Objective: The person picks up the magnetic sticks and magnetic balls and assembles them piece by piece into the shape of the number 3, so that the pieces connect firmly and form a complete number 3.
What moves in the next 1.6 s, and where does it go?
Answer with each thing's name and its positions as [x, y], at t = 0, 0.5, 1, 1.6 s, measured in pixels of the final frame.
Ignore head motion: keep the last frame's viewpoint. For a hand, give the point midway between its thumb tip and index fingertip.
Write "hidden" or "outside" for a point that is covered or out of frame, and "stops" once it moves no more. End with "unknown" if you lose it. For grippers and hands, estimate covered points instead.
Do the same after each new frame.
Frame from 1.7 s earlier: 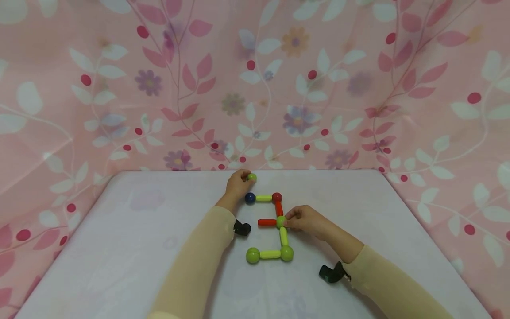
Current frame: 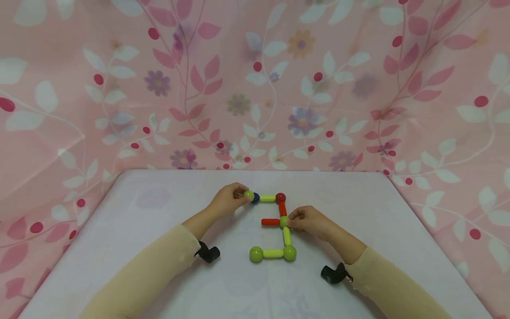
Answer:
green magnetic ball: [249, 196] [250, 214] [253, 220] [256, 221]
left hand: [248, 196] [249, 215] [252, 220] [255, 221]

